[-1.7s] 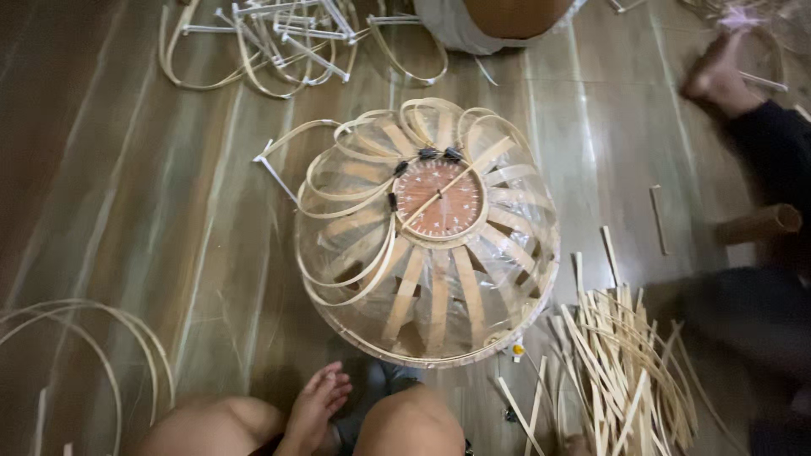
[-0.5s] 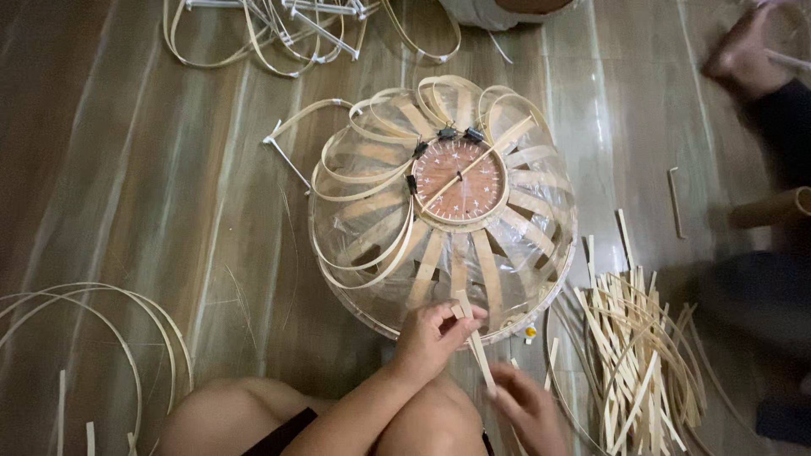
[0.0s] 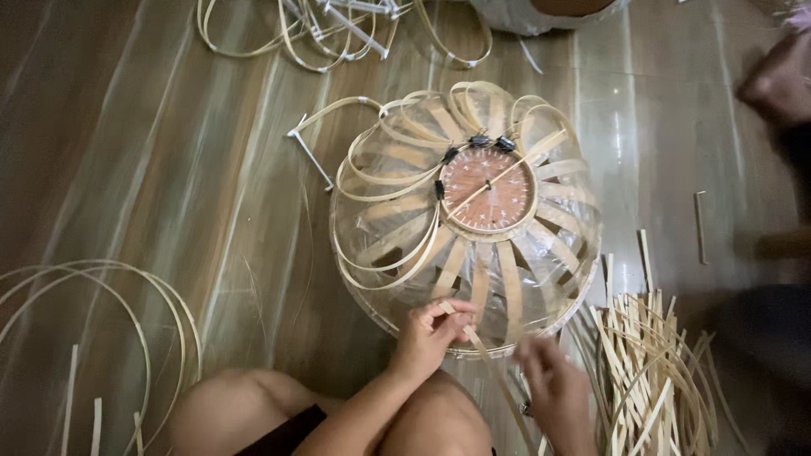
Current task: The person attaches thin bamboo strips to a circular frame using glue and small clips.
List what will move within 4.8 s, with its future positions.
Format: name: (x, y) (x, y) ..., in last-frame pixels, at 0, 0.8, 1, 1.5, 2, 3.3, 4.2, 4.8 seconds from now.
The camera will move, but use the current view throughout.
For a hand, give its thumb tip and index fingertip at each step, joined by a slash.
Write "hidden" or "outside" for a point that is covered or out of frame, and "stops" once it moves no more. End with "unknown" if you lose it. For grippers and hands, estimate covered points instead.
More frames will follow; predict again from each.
thin bamboo strip: (489, 362) (508, 291) (506, 288) (506, 290) (501, 286) (498, 344) (513, 306) (517, 290)
thin bamboo strip: hidden hidden hidden hidden hidden (552, 394) (597, 330) (546, 275)
left hand: (466, 315)/(475, 310) (492, 304)/(495, 257) (494, 297)/(496, 252) (490, 292)/(492, 250) (485, 293)/(489, 255) (465, 308)/(471, 270) (490, 287)/(495, 249) (506, 292)/(504, 244)
right hand: (529, 360)/(527, 351) (513, 323)/(517, 295) (508, 321)/(516, 292) (508, 326)/(513, 297) (501, 267)/(500, 238) (563, 423)/(566, 419) (609, 345)/(612, 341) (549, 279)/(551, 267)

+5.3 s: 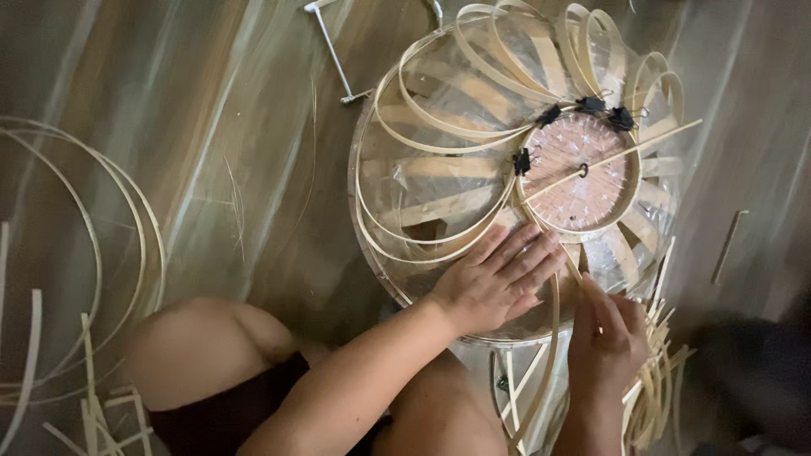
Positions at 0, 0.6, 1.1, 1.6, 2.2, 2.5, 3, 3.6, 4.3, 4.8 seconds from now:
thin bamboo strip: (555, 310) (532, 309) (522, 326) (527, 342) (552, 309) (557, 325) (557, 317) (558, 312) (560, 307) (534, 360)
thin bamboo strip: (585, 291) (585, 341) (569, 359) (574, 356) (595, 322) (576, 345) (567, 333) (569, 328) (595, 311) (583, 362)
glue bottle with yellow nozzle: (541, 355) (541, 355) (541, 355) (549, 361) (657, 348) (567, 284) (566, 268) (582, 282) (668, 312) (569, 394)
left hand: (537, 299)/(559, 253) (516, 301)/(540, 262) (497, 308)/(518, 270) (499, 304)/(522, 269) (536, 287)/(558, 248) (545, 289)/(560, 249) (550, 289)/(570, 245) (549, 291)/(568, 247) (543, 293)/(564, 250) (505, 309)/(531, 274)
right hand: (586, 293)/(592, 279) (529, 335)/(545, 307) (527, 365)/(547, 337) (522, 354)/(538, 344) (629, 354)/(660, 331) (561, 286)/(593, 260) (562, 267)/(593, 250) (573, 279)/(605, 266) (654, 327)/(665, 308) (559, 375)/(574, 377)

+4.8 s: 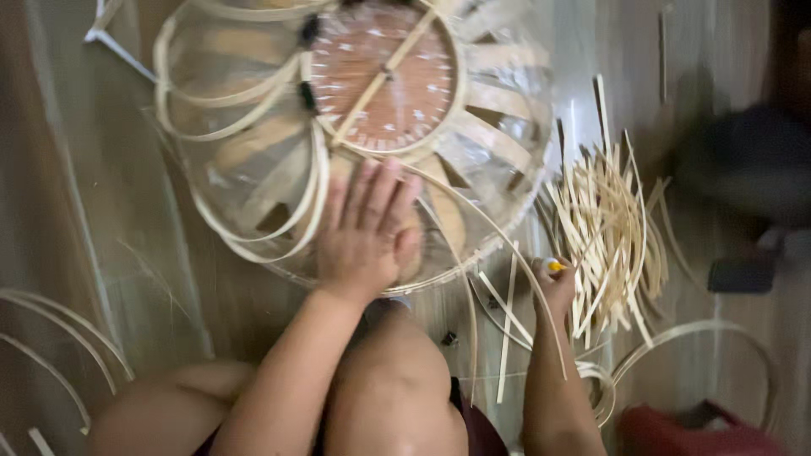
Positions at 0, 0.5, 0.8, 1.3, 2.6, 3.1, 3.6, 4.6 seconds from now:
thin bamboo strip: (457, 260) (457, 249) (459, 231) (460, 199) (450, 169) (453, 166) (454, 167) (458, 208)
thin bamboo strip: (504, 238) (502, 229) (498, 217) (488, 195) (463, 167) (465, 165) (466, 164) (467, 179)
black binder clip: (492, 304) hidden hidden hidden (377, 71) (396, 62) (400, 66) (403, 94)
left hand: (413, 224)/(412, 178) (416, 219)/(414, 172) (425, 199)/(422, 148) (444, 181)/(430, 124) (441, 166)/(425, 100) (443, 162)/(425, 99) (447, 165)/(429, 99) (445, 187)/(441, 142)
right hand: (538, 254)/(554, 249) (487, 296)/(489, 283) (501, 303)/(495, 289) (667, 182)/(681, 173) (415, 41)/(426, 42) (431, 41)/(445, 38) (426, 49)/(441, 46) (478, 193)/(483, 165)

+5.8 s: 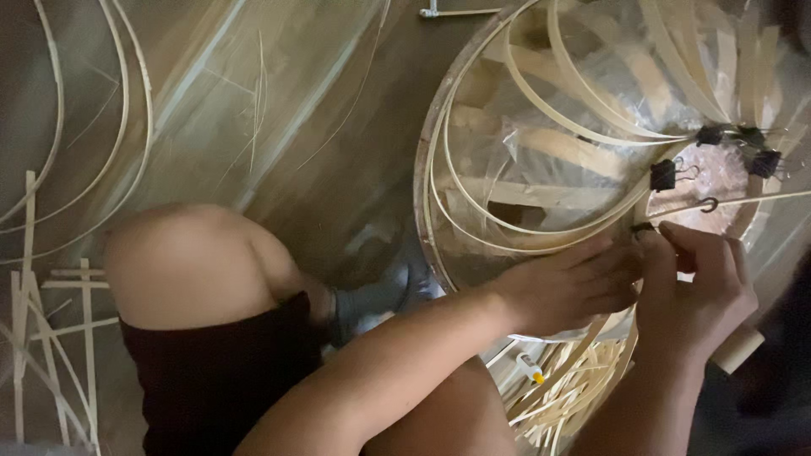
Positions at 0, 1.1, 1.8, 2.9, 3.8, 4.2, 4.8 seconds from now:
thin bamboo strip: (598, 323) (591, 335) (642, 322) (616, 310) (593, 377) stops
thin bamboo strip: (630, 342) (648, 353) (663, 383) stops
black binder clip: (644, 232) (650, 288) stops
knife with wooden handle: hidden hidden hidden hidden (419, 450) (434, 452) (443, 410)
left hand: (594, 314)/(636, 288) (608, 316)/(624, 307) (424, 250)/(425, 235) (440, 251)/(429, 227) (343, 261)/(346, 238) (391, 331)/(406, 305) (459, 432)/(484, 413)
right hand: (659, 237)/(667, 238) (509, 402)/(508, 379) (483, 336)/(486, 308) (484, 317)/(481, 287) outside outside/(440, 448) (511, 379)/(535, 352)

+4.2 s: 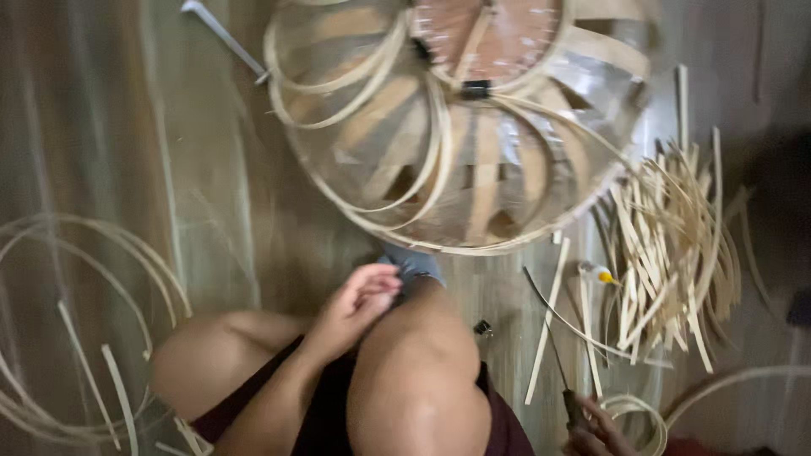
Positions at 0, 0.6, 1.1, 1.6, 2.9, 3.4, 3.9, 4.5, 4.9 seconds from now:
thin bamboo strip: (547, 190) (547, 190) (557, 192) (551, 197) (543, 193) (535, 185) (532, 182) (526, 196) (526, 196)
thin bamboo strip: (623, 162) (623, 162) (623, 162) (623, 162) (623, 162) (623, 162) (623, 162) (592, 186) (601, 178)
knife with wooden handle: (569, 395) (309, 322) (339, 288) (343, 279) (334, 283) (323, 273) (333, 265) (379, 282) (370, 299)
left hand: (387, 299)/(391, 271) (356, 336)/(337, 304) (365, 288)/(356, 269) (356, 297)/(355, 288) (365, 279)/(357, 275) (364, 266)/(349, 258) (378, 263)/(368, 254) (401, 292)/(390, 279) (394, 306)/(386, 299)
right hand: (574, 421)/(577, 389) (472, 269)/(479, 230) (469, 258)/(456, 244) (466, 256)/(453, 245) (461, 248)/(452, 242) (441, 253)/(429, 234) (433, 260)/(428, 242) (581, 269)/(598, 242) (604, 291)/(611, 264)

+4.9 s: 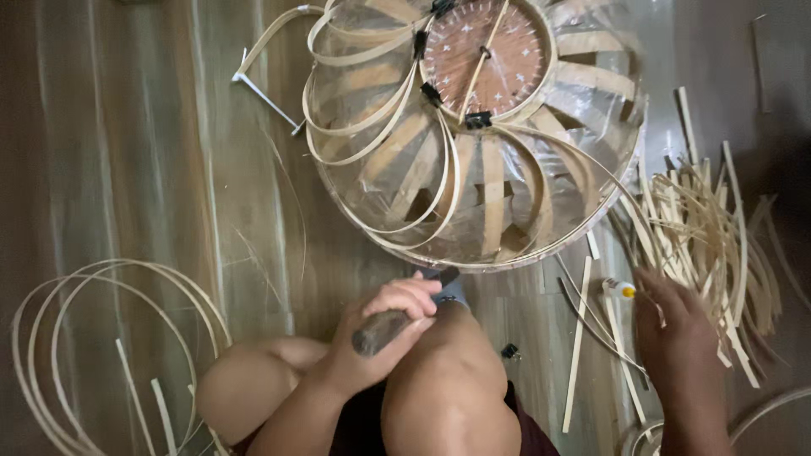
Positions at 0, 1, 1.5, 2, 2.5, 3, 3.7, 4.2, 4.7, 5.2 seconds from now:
round bamboo dome frame: (476, 99) (476, 99) (476, 99) (476, 99) (476, 99) (476, 99) (476, 99) (476, 99) (476, 99) (474, 141)
thin bamboo strip: (618, 190) (573, 211) (568, 217) (564, 213) (560, 219) stops
knife with wooden handle: (403, 314) (401, 265) (395, 272) (385, 271) (486, 296) (677, 305) (557, 322) (568, 345) stops
left hand: (427, 321)/(419, 313) (444, 286)/(438, 274) (429, 289)/(422, 275) (417, 279)/(400, 264) (485, 300)/(495, 267) (446, 289)/(459, 266) (423, 295)/(444, 267) (428, 281)/(437, 252) (338, 238)/(323, 209) (354, 278)/(358, 258)
right hand: (640, 304)/(642, 276) (499, 286)/(490, 271) (485, 285)/(483, 273) (488, 277)/(475, 262) (485, 297)/(480, 276) (597, 285)/(591, 279) (546, 328)/(562, 317) (598, 191)/(598, 186) (476, 283)/(478, 269) (596, 317)/(597, 315)

